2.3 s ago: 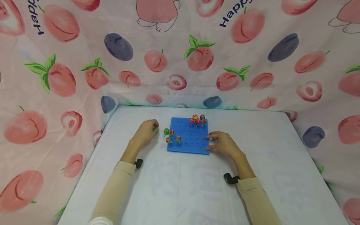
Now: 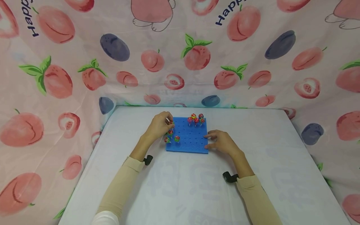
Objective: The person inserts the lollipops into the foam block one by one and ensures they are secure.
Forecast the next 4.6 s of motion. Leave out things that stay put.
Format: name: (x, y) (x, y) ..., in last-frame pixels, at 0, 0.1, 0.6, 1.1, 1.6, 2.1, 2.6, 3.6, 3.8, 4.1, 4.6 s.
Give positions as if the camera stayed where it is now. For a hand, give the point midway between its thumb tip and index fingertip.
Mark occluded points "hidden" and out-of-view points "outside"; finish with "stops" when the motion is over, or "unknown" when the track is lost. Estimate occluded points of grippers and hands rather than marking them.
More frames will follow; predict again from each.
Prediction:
green wrapped lollipop: (165, 131) (165, 131) (165, 131) (165, 131) (165, 131) (165, 131) (164, 130) (162, 128) (161, 124) (162, 119) (166, 115)
left hand: (174, 124) (174, 124) (175, 125) (177, 128) (174, 123) (169, 130) (168, 131) (165, 128) (164, 124) (165, 119) (169, 115)

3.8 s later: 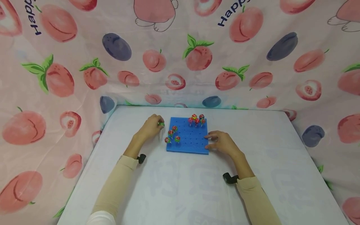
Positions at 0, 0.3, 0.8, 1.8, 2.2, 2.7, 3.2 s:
green wrapped lollipop: (161, 124) (163, 119) (167, 115) (174, 116) (177, 119) (179, 123) (179, 124)
left hand: (165, 124) (166, 119) (170, 115) (177, 117) (180, 120) (182, 124) (182, 125)

